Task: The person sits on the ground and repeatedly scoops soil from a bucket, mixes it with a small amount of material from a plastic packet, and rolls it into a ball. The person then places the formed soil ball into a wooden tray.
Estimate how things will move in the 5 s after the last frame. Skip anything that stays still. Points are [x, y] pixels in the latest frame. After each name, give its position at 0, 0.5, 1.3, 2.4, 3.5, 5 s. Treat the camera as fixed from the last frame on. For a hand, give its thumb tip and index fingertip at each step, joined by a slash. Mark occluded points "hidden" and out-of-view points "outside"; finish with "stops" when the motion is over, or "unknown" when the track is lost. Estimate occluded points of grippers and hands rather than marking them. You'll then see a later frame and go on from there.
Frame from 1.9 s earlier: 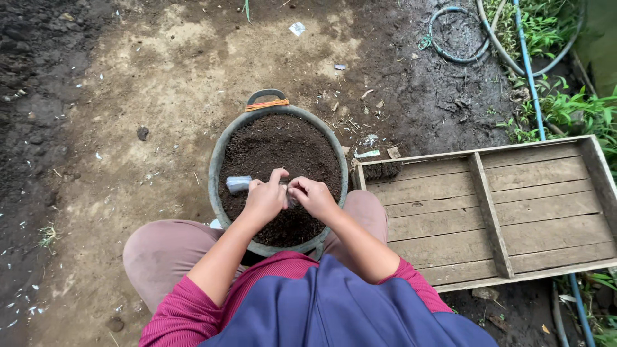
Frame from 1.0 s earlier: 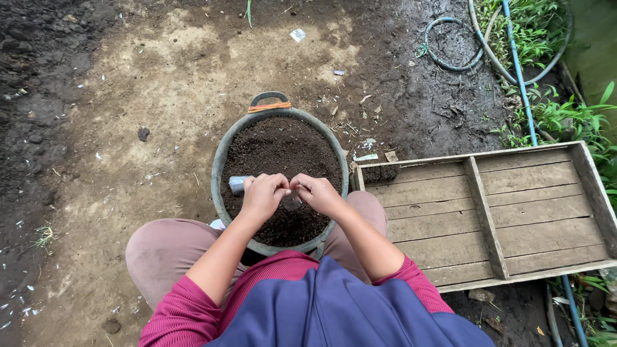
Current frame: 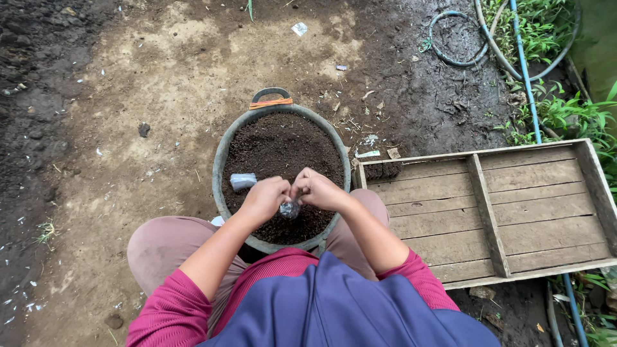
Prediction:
small clear plastic seedling bag: [289, 207] [285, 207] [275, 188] [292, 177] [419, 164] [396, 166]
left hand: [289, 199]/[284, 198] [284, 199]/[278, 197] [269, 185]/[275, 186] [293, 186]/[293, 189] [359, 183]/[365, 172] [246, 171]/[243, 169]
right hand: [297, 203]/[295, 197] [289, 201]/[288, 197] [296, 178]/[283, 177] [290, 144]/[288, 163] [416, 169]/[418, 168] [331, 161]/[327, 145]

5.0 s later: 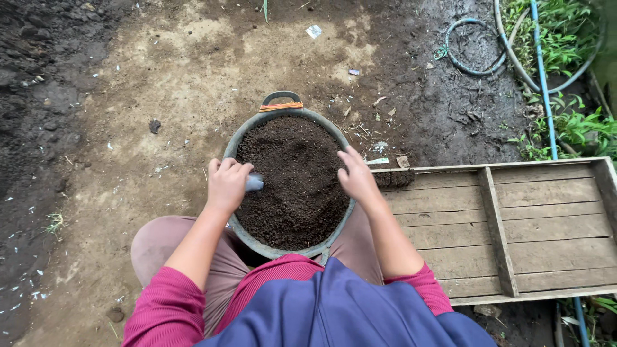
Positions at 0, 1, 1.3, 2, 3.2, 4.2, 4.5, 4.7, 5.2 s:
stack of folded plastic bags: [252, 182] [241, 183] [243, 183] [247, 183] [247, 183] [283, 190] [250, 182] stops
small clear plastic seedling bag: hidden [292, 187] [275, 182] [298, 185] [383, 175] [408, 176] [415, 176] stops
left hand: [253, 175]/[250, 173] [285, 188]/[284, 187] [271, 175]/[276, 176] [299, 191]/[296, 186] [336, 186]/[338, 175] [280, 184]/[282, 184] [300, 182]/[301, 174] [296, 182]/[297, 172] [299, 186]/[296, 185]
right hand: [339, 169]/[336, 152] [300, 196]/[300, 190] [297, 182]/[290, 172] [303, 148]/[301, 157] [384, 179]/[386, 169] [419, 165]/[419, 157] [308, 187]/[307, 174] [303, 179]/[304, 180] [304, 195]/[300, 188]

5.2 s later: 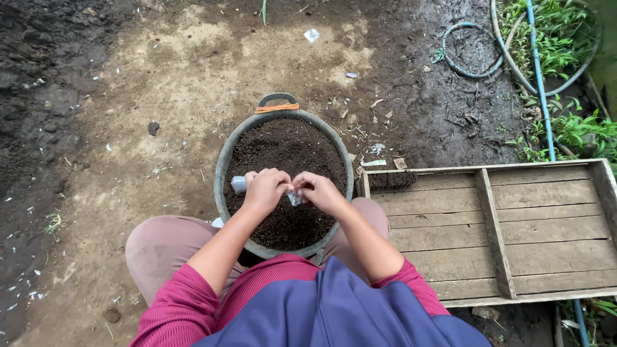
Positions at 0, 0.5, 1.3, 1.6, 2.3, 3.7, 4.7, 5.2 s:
small clear plastic seedling bag: [293, 197] [294, 196] [289, 206] [281, 195] [296, 185] [284, 186] [402, 169] [417, 178]
left hand: [292, 188]/[289, 187] [289, 198]/[290, 196] [279, 199]/[275, 203] [272, 191]/[280, 193] [291, 189]/[294, 187] [288, 196]/[289, 185] [343, 185]/[349, 166] [319, 181]/[327, 175]
right hand: [297, 196]/[293, 190] [298, 194]/[299, 193] [297, 208]/[299, 210] [291, 197]/[287, 199] [291, 154]/[292, 152] [299, 190]/[297, 181] [394, 170]/[398, 163] [424, 179]/[422, 177]

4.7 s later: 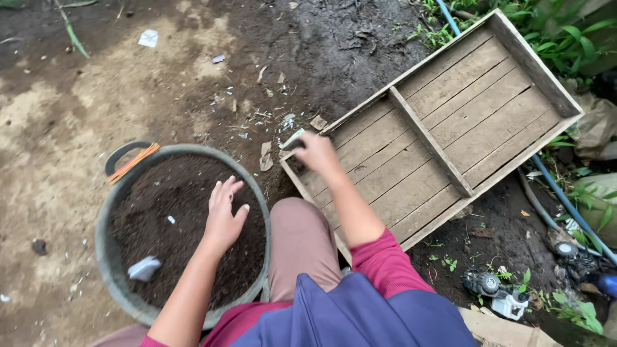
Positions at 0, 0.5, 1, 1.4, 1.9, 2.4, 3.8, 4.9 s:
small clear plastic seedling bag: [297, 152] [332, 135] [326, 142] [319, 149] stops
small clear plastic seedling bag: hidden hidden hidden hidden [187, 248] [190, 240] [194, 260] [186, 258]
left hand: [245, 208]/[241, 185] [216, 222]/[222, 210] [145, 277]/[132, 264] [127, 266]/[126, 269] [188, 245]/[191, 250] [189, 239]/[191, 244] [192, 259]/[187, 259] [184, 271]/[173, 259]
right hand: [293, 155]/[293, 145] [339, 134]/[338, 131] [295, 143]/[303, 123] [212, 203]/[203, 182] [180, 245]/[178, 239] [183, 240]/[187, 242] [193, 257]/[192, 257] [186, 252]/[189, 252]

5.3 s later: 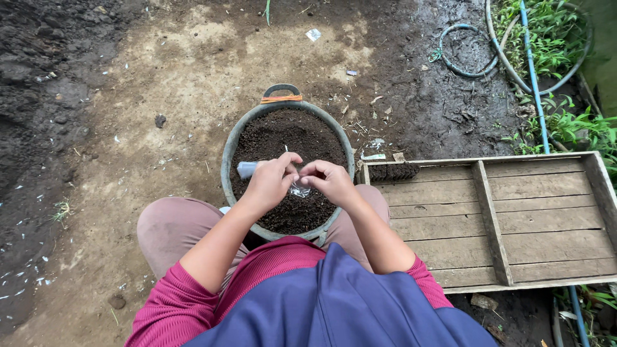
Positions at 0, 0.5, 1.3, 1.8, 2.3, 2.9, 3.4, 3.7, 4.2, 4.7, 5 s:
stack of folded plastic bags: [248, 170] [248, 170] [248, 170] [248, 170] [248, 170] [248, 170] [248, 170] [244, 168] [277, 169] [248, 169] [246, 169]
small clear plastic seedling bag: [300, 187] [299, 187] [296, 177] [301, 170] [300, 175] [419, 167] [413, 172] stops
left hand: [297, 178]/[301, 164] [288, 194]/[292, 189] [289, 175]/[294, 172] [299, 177]/[298, 179] [291, 174]/[297, 165] [371, 182]/[375, 174] [314, 168]/[323, 162] [240, 179]/[239, 161] [274, 164]/[271, 163] [291, 173]/[290, 175] [290, 168]/[287, 172]
right hand: [302, 180]/[301, 174] [311, 194]/[308, 190] [302, 176]/[305, 165] [309, 129]/[304, 144] [299, 187]/[298, 155] [414, 170]/[416, 164] [421, 172]/[419, 172] [418, 167]/[425, 162] [328, 156]/[324, 145] [294, 171]/[296, 172] [293, 167]/[294, 166]

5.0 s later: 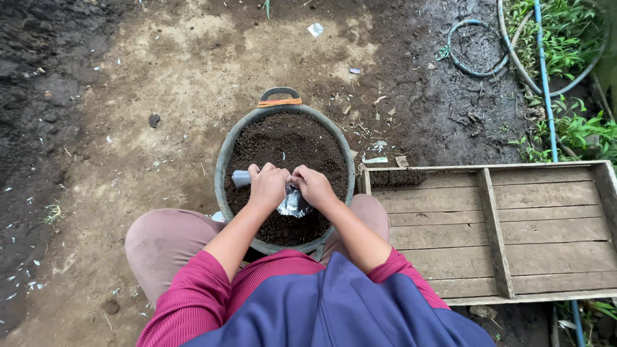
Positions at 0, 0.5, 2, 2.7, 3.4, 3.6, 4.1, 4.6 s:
small clear plastic seedling bag: [291, 189] [297, 188] [302, 177] [298, 172] [450, 179] [435, 177] [430, 176] [430, 176]
small clear plastic seedling bag: [294, 204] [296, 205] [296, 205] [296, 205] [313, 206] [317, 197] [334, 171] [318, 183]
left hand: [289, 178]/[285, 182] [297, 179]/[292, 178] [303, 178]/[300, 177] [292, 177]/[293, 166] [307, 210]/[304, 193] [310, 199]/[304, 196] [322, 172]/[324, 165] [305, 178]/[303, 169]
right hand: [292, 178]/[293, 177] [302, 186]/[298, 182] [311, 130]/[304, 146] [294, 181]/[296, 165] [446, 181]/[450, 177] [437, 178]/[439, 174] [376, 156]/[373, 139] [314, 175]/[316, 176]

